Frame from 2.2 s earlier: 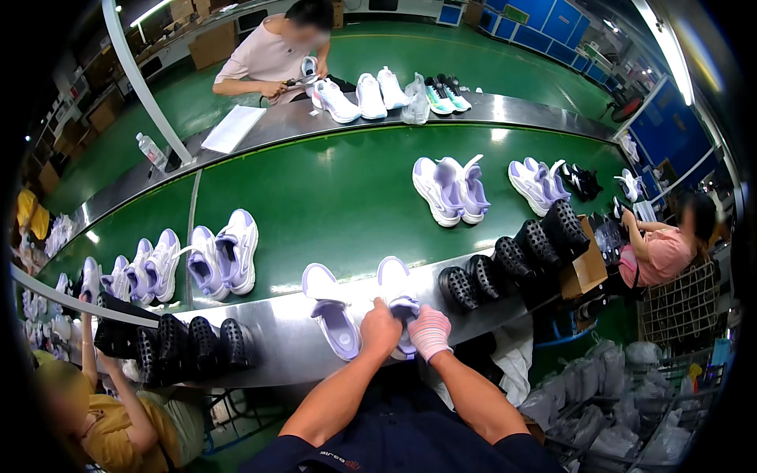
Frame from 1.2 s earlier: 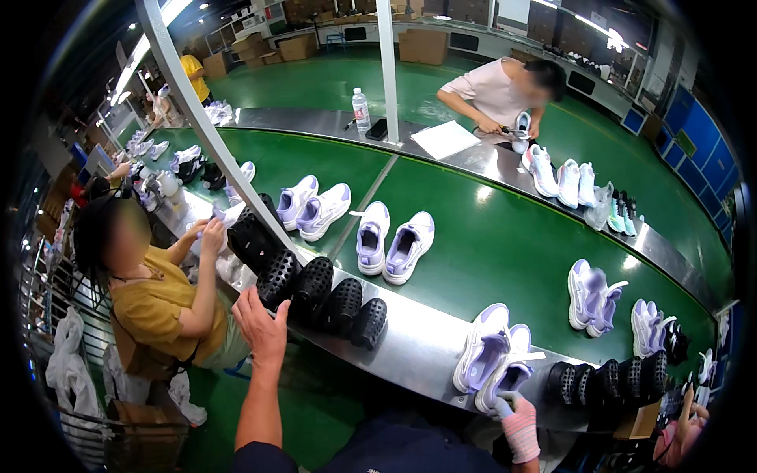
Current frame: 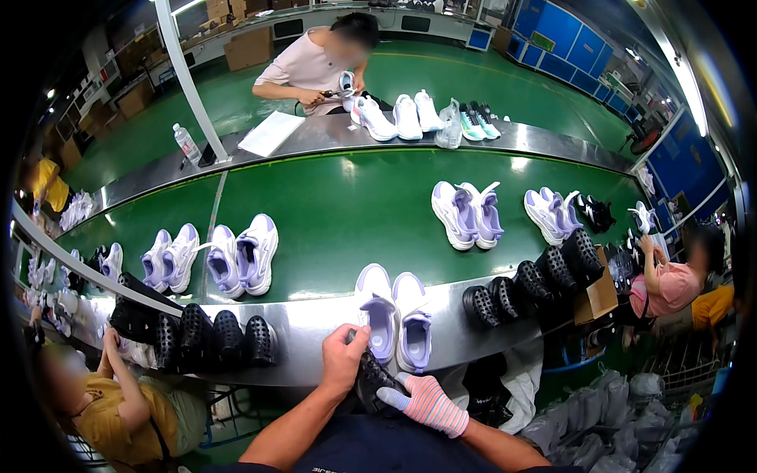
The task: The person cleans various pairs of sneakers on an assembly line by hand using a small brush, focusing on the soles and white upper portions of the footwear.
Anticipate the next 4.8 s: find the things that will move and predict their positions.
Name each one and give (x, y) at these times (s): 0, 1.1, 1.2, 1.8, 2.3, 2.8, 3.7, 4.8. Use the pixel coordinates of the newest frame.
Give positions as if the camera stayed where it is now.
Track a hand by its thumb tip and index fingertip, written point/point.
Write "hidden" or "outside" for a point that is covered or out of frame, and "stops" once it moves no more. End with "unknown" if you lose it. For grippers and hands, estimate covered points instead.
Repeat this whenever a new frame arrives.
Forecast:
white and lavender sneaker: (376, 311) (360, 316) (361, 316) (365, 323) (361, 323) (368, 315) (356, 363) (340, 333)
black perforated shoe insert: (375, 383) (378, 328) (380, 329) hidden hidden hidden hidden hidden
left hand: (367, 329)/(368, 338) (369, 334)/(348, 311) (374, 344)/(341, 319) (352, 343)/(351, 319) (346, 343)/(343, 321) (359, 355)/(357, 350) (312, 361)/(331, 325) (313, 363)/(305, 347)
right hand: (379, 397)/(396, 389) (383, 342)/(392, 326) (385, 339)/(398, 330) (375, 329)/(374, 304) (367, 320)/(364, 311) (378, 313)/(385, 318) (363, 371)/(364, 363) (437, 345)/(446, 339)

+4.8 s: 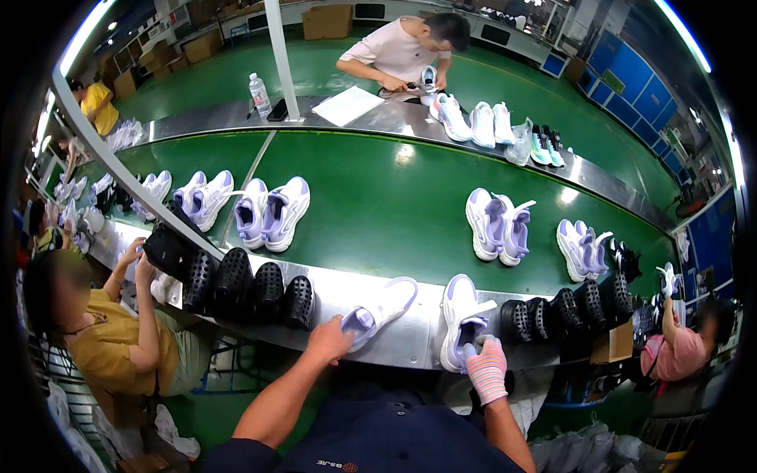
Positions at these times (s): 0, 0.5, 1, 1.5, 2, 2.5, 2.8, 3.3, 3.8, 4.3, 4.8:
white and lavender sneaker: (461, 322) (449, 333) (450, 325) (445, 323) (443, 325) (440, 325) (438, 324) (436, 322) (440, 326) (438, 328) (412, 313)
left hand: (346, 337)/(340, 320) (419, 340)/(416, 330) (422, 341)/(419, 335) (432, 344)/(419, 344) (429, 335)/(413, 343) (425, 335)/(412, 343) (426, 336)/(413, 344) (422, 333)/(410, 342) (426, 344)/(423, 339) (380, 361)/(388, 351) (399, 358)/(393, 346)
right hand: (469, 347)/(478, 343) (431, 349)/(446, 348) (437, 346)/(448, 333) (420, 348)/(426, 352) (465, 309)/(454, 317) (448, 323)/(447, 331) (437, 340)/(434, 347) (438, 348)/(437, 355) (438, 349)/(449, 347) (438, 353)/(447, 354) (434, 348)/(440, 339)

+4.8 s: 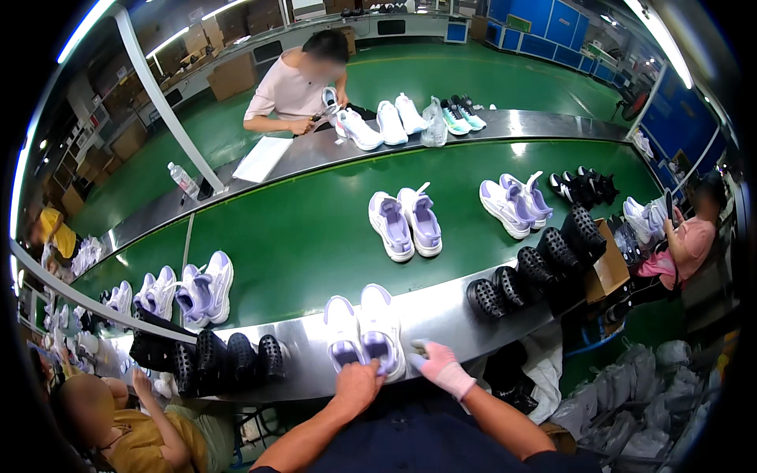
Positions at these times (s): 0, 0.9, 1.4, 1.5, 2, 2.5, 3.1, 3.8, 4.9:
white and lavender sneaker: (344, 336) (252, 268) stops
white and lavender sneaker: (381, 331) (290, 258) stops
white and lavender sneaker: (390, 226) (390, 217) (371, 271) (366, 292) (352, 314) (352, 314) (352, 314) (351, 322) (373, 327)
white and lavender sneaker: (421, 221) (426, 219) (413, 267) (410, 292) (417, 286) (417, 286) (424, 312) (418, 321) (411, 323)
black perforated shoe insert: hidden (538, 270) (538, 270) (538, 270) (528, 271) (445, 351) (439, 323) hidden hidden
left hand: (383, 378)/(374, 368) (434, 252)/(419, 237) (403, 306)/(390, 298) (394, 339)/(384, 327) (437, 347)/(424, 313) (430, 311)/(419, 298) (434, 322)/(431, 299) (379, 365)/(361, 342) (239, 389)/(234, 388)
right hand: (413, 357)/(417, 346) (522, 433)/(524, 430) (543, 312)/(564, 292) (537, 298)/(557, 277) (534, 307)/(548, 285) (447, 364)/(458, 367) (447, 334)/(451, 328) (430, 335)/(432, 334) (441, 350)/(442, 345)

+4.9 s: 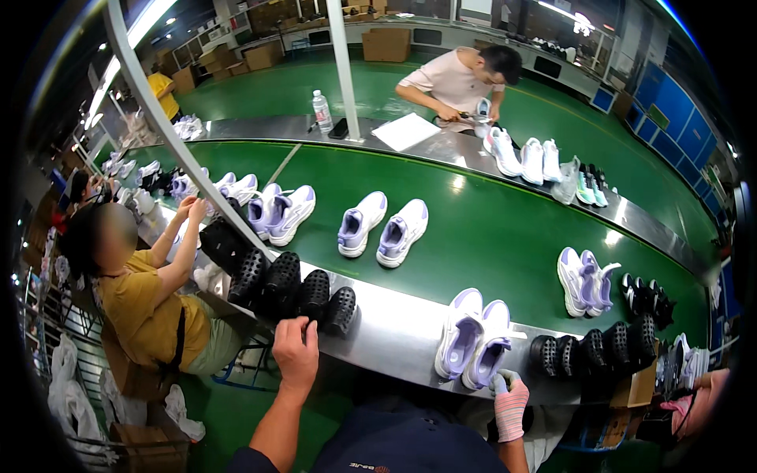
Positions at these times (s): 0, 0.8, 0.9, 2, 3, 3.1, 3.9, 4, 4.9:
white and lavender sneaker: (459, 333) (459, 333) (459, 333) (454, 325) (448, 333) (451, 330) (447, 328) (445, 330) (396, 234)
black perforated shoe insert: (280, 281) (434, 373) (424, 382) hidden hidden hidden hidden hidden hidden
left hand: (312, 325)/(307, 323) (431, 372)/(427, 343) (437, 361)/(435, 335) (457, 336)/(452, 334) (423, 336)/(424, 327) (423, 337)/(424, 325) (428, 366)/(442, 355) (418, 380)/(436, 368) (420, 308)/(423, 290)
right hand: (497, 377)/(498, 374) (445, 375)/(433, 365) (440, 384)/(428, 374) (450, 352)/(454, 350) (442, 346)/(433, 331) (438, 338)/(433, 326) (496, 351)/(507, 341) (515, 365)/(526, 357) (553, 327)/(563, 306)

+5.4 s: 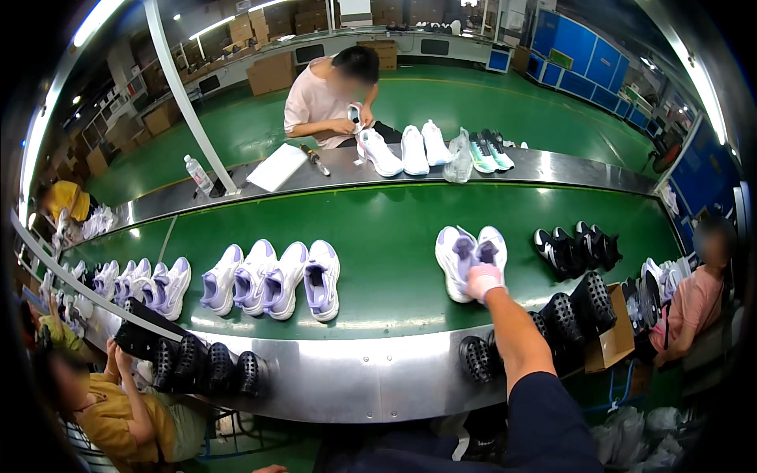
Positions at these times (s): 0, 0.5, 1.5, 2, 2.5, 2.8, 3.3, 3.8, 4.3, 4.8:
white and lavender sneaker: (457, 263) (351, 367) (347, 364) (347, 364) (347, 364) (348, 366) (353, 361) (353, 361) (353, 361) (357, 356)
white and lavender sneaker: (488, 257) (393, 365) (385, 353) (389, 363) (407, 360) (408, 363) (383, 368) stops
black perforated shoe insert: hidden (544, 338) (411, 413) (403, 377) (412, 365) (412, 369) hidden hidden hidden hidden
black perforated shoe insert: hidden hidden hidden hidden (197, 359) (197, 359) (197, 359) (207, 345) (351, 414) (370, 386)
left hand: (292, 463)/(289, 456) (332, 397)/(321, 369) (407, 410)/(406, 382) (394, 368)/(396, 359) (402, 370)/(389, 342) (371, 406)/(360, 387) (272, 392)/(261, 384) (220, 380)/(203, 371) (347, 393)/(348, 387) (357, 360)/(347, 345)
right hand: (471, 288)/(475, 281) (371, 409)/(376, 396) (425, 439)/(439, 427) (400, 393)/(412, 396) (416, 379)/(428, 374) (419, 380)/(427, 375) (416, 405)/(432, 400) (368, 407)/(374, 396) (345, 440)/(357, 418) (372, 404)/(395, 402)

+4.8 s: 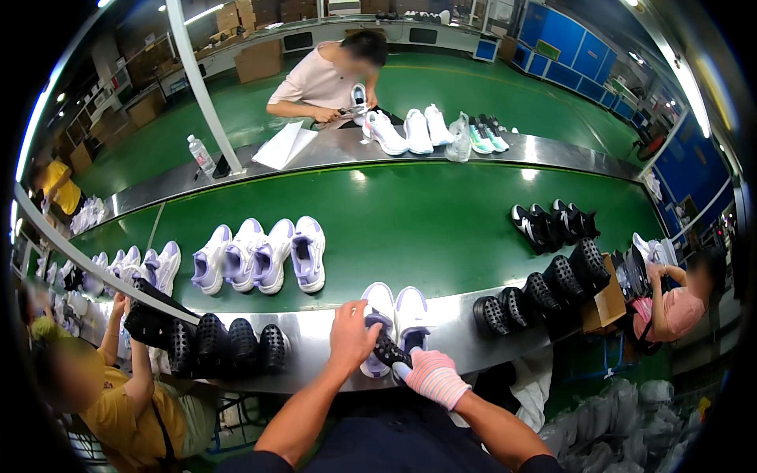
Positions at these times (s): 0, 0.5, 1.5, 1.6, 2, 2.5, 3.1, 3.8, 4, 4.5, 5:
white and lavender sneaker: (377, 322) (366, 338) (372, 328) (373, 333) (373, 333) (372, 333) (378, 350) (364, 381) (363, 381) (358, 377) (361, 338)
black perforated shoe insert: (390, 352) (392, 342) (378, 338) hidden hidden hidden hidden hidden hidden hidden hidden
left hand: (377, 326)/(367, 311) (375, 334)/(370, 333) (367, 352)/(357, 330) (362, 348)/(355, 332) (359, 352)/(355, 330) (374, 356)/(374, 352) (365, 385)/(359, 372) (326, 370)/(349, 342) (330, 371)/(356, 345) (323, 380)/(330, 353) (348, 355)/(336, 343)
right hand: (396, 368)/(417, 365) (409, 354)/(416, 353) (381, 346)/(395, 335) (376, 341)/(382, 321) (369, 340)/(361, 331) (393, 308)/(387, 324) (380, 357)/(377, 355) (371, 388)/(372, 382) (365, 385)/(371, 380) (368, 364)/(382, 355) (359, 363)/(380, 365)

